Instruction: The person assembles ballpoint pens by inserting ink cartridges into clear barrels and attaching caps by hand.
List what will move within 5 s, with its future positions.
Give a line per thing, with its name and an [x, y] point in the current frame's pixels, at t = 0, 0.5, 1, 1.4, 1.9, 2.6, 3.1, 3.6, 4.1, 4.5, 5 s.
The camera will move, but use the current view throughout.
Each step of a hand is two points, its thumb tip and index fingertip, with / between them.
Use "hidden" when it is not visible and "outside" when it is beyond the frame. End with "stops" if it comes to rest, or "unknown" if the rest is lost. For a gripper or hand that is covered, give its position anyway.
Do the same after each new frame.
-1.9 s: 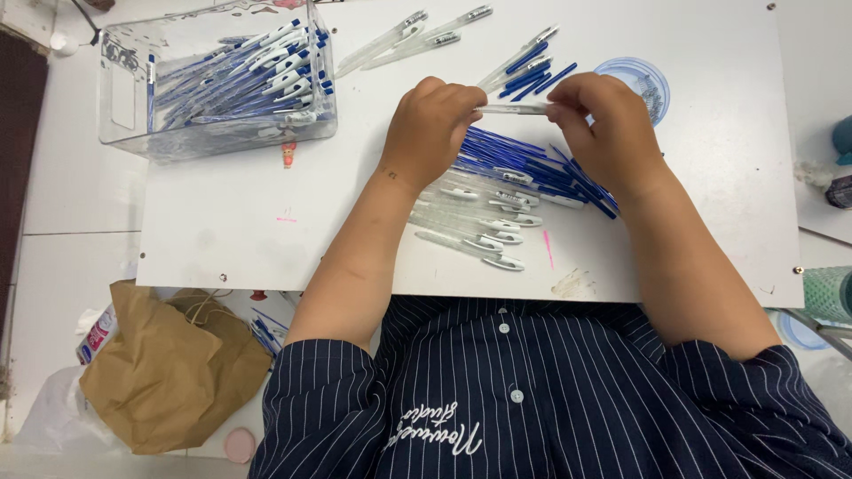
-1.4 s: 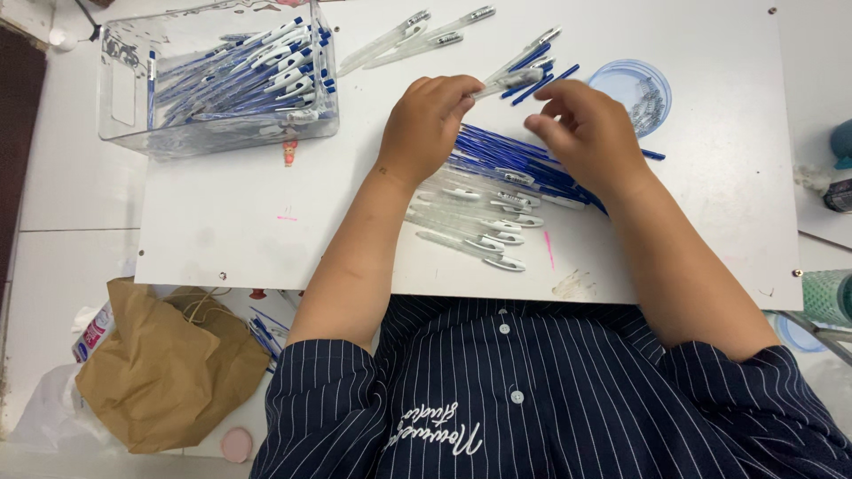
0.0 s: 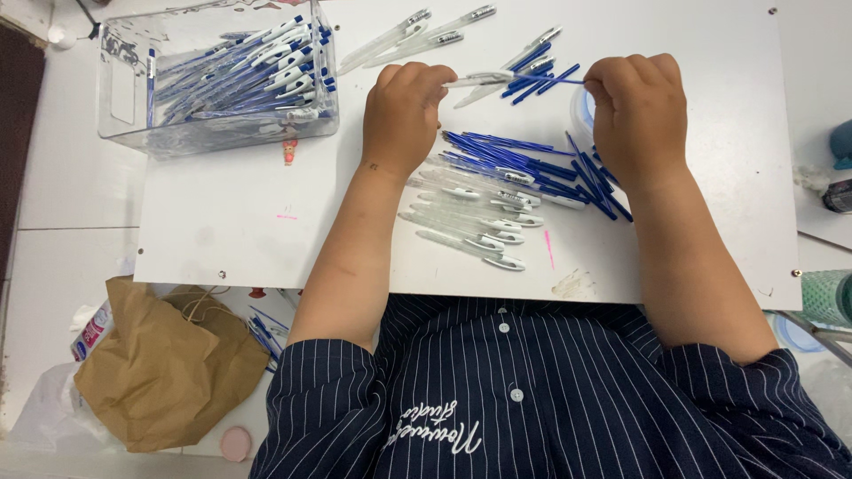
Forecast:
clear pen barrel with white clip: [459, 82] [467, 69] [458, 63] [463, 81] [477, 92] [490, 105] [493, 93] [502, 99] [231, 42] hidden hidden
thin blue ink cartridge: [556, 79] [496, 47] [455, 67] [461, 83] [473, 93] [486, 105] [489, 94] [498, 100] [228, 45] hidden hidden
blue pen end plug: [558, 79] [558, 79] [558, 79] [554, 109] [554, 92] [540, 103] [540, 89] [536, 97] [252, 19] hidden hidden
left hand: [434, 91]/[452, 81] [449, 87]/[457, 80] [439, 87]/[448, 74] [443, 96]/[455, 85] [452, 103]/[469, 95] [467, 111]/[484, 104] [461, 101]/[482, 92] [466, 109]/[489, 99] [221, 74]/[222, 45] [275, 39]/[288, 32] [428, 110]/[462, 106]
right hand: [600, 82]/[591, 84] [576, 81]/[596, 34] [567, 100]/[554, 81] [565, 101]/[557, 101] [567, 89]/[562, 92] [551, 100]/[551, 104] [574, 90]/[567, 94] [570, 93]/[560, 104] [635, 59]/[632, 51] [630, 65]/[627, 58] [637, 66]/[634, 68]

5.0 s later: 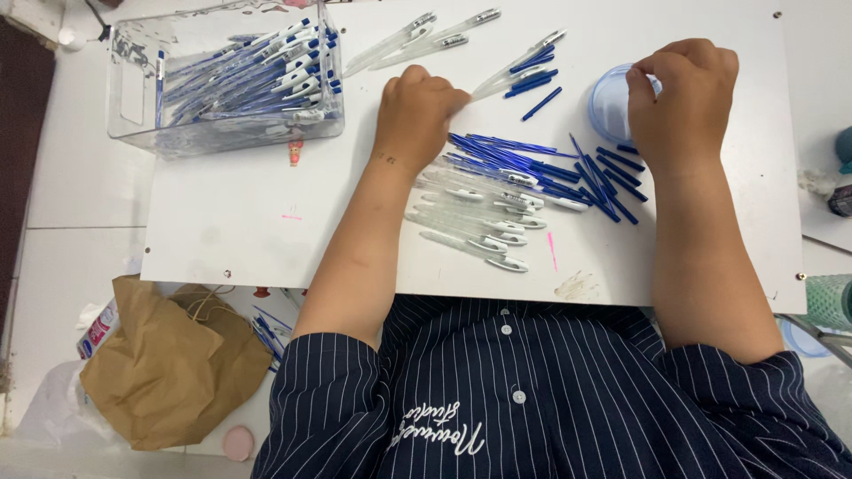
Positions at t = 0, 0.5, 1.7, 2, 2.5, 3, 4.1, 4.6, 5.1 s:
clear pen barrel with white clip: [503, 84] [452, 99] [497, 115] [500, 101] [469, 76] [469, 83] [475, 82] [478, 91] [477, 94]
thin blue ink cartridge: hidden hidden hidden hidden hidden [567, 74] [473, 83] [474, 94] [474, 96]
blue pen end plug: [542, 104] [542, 104] [542, 104] [542, 104] [542, 104] [542, 104] [542, 104] [541, 130] [549, 108]
left hand: [431, 112]/[464, 109] [441, 106]/[443, 92] [479, 113]/[486, 116] [479, 107]/[483, 105] [449, 89]/[450, 87] [445, 94]/[449, 89] [451, 95]/[453, 92] [455, 103]/[458, 99] [455, 104]/[459, 99]
right hand: [638, 70]/[636, 72] [634, 108]/[646, 108] [556, 114]/[557, 116] [561, 105]/[559, 100] [531, 136]/[532, 139] [623, 75]/[607, 81] [563, 109]/[544, 95] [553, 130]/[545, 122] [565, 108]/[560, 104]

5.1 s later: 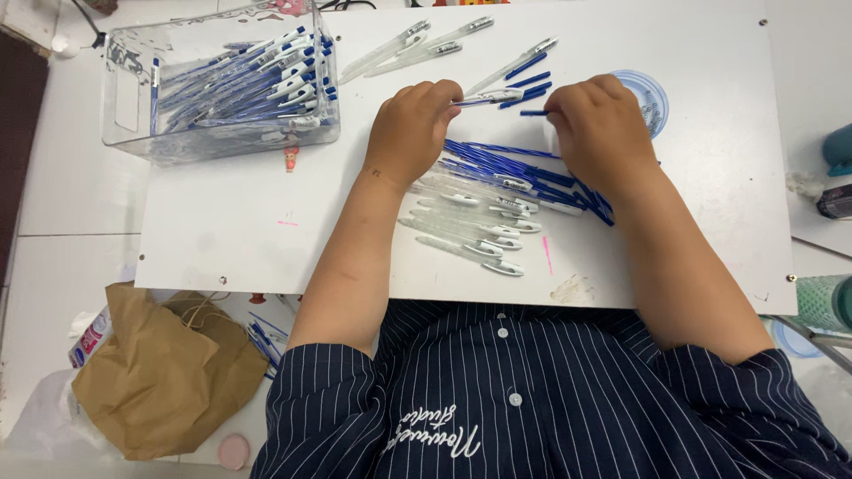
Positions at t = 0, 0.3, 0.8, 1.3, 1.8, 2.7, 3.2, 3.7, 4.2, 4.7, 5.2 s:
clear pen barrel with white clip: [471, 100] [475, 103] [490, 119] [496, 116] [501, 119] [250, 39] hidden hidden hidden hidden hidden
clear pen barrel with white clip: [513, 65] [513, 65] [513, 65] [513, 65] [513, 65] [513, 65] [513, 65] [513, 65] [451, 96] [443, 103] [461, 103]
thin blue ink cartridge: [469, 101] [471, 105] [488, 119] [494, 116] [499, 120] [250, 39] hidden hidden hidden hidden hidden
blue pen end plug: [543, 113] [548, 102] [532, 118] [530, 113] [533, 116] [266, 20] hidden hidden hidden hidden hidden
left hand: [450, 110]/[454, 105] [455, 112]/[458, 106] [472, 122]/[490, 114] [477, 122]/[491, 111] [478, 128]/[496, 114] [242, 68]/[242, 34] [276, 74]/[281, 36] [484, 118]/[488, 80] [449, 101]/[425, 112] [432, 105]/[429, 112] [445, 108]/[450, 107]
right hand: [559, 112]/[554, 109] [565, 103]/[563, 101] [549, 114]/[546, 115] [564, 108]/[555, 118] [564, 100]/[558, 133] [626, 66]/[621, 62] [620, 69]/[626, 63] [610, 81]/[621, 66] [605, 91]/[615, 98] [615, 116]/[632, 119] [621, 95]/[630, 95]

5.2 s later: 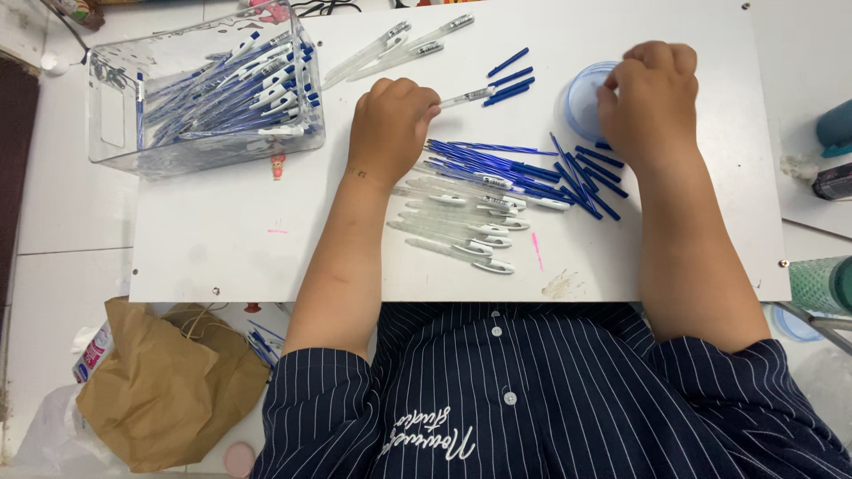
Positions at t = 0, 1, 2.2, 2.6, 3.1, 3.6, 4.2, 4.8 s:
clear pen barrel with white clip: [445, 104] [471, 119] [444, 77] [452, 86] [454, 100] [463, 111] [461, 107] [473, 116]
blue pen end plug: [506, 97] [506, 97] [511, 127] [514, 127] [524, 114] [531, 110] [534, 104] [517, 117]
blue pen end plug: [513, 88] [513, 88] [504, 134] [513, 133] stops
left hand: [429, 110]/[434, 109] [454, 119]/[456, 124] [434, 92]/[430, 89] [436, 107]/[444, 79] [439, 111]/[450, 101] [446, 115]/[460, 107] [443, 111]/[455, 101] [458, 117]/[470, 112]
right hand: [606, 88]/[615, 89] [541, 121]/[539, 119] [518, 124]/[514, 123] [520, 127]/[518, 123] [528, 117]/[522, 112] [526, 109]/[524, 109] [541, 110]/[537, 99] [535, 111]/[528, 129]

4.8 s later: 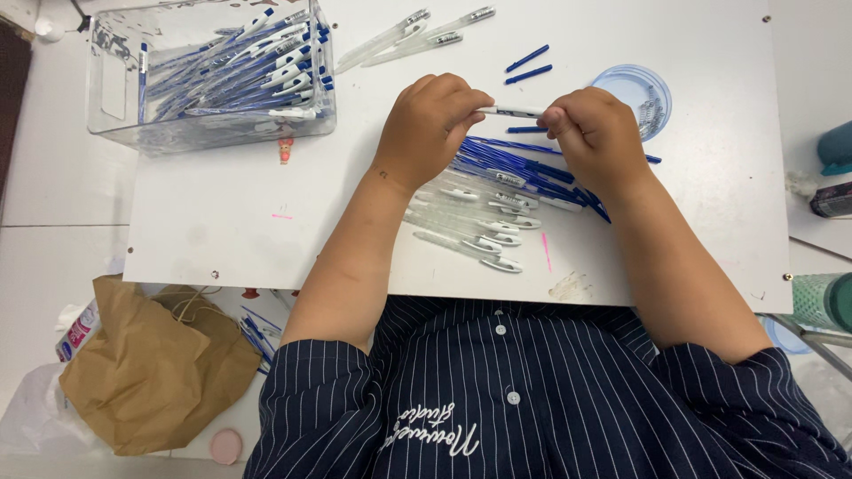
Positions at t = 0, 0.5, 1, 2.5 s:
clear pen barrel with white clip: [490, 110] [498, 113] [450, 85] [464, 98]
blue pen end plug: [535, 114] [535, 111] [561, 98] [549, 117]
left hand: [475, 111]/[489, 106] [482, 116]/[495, 109] [435, 94]/[444, 85] [446, 102]/[463, 99]
right hand: [553, 109]/[544, 127] [559, 96]/[550, 134] [578, 102]/[575, 97] [587, 101]/[573, 108]

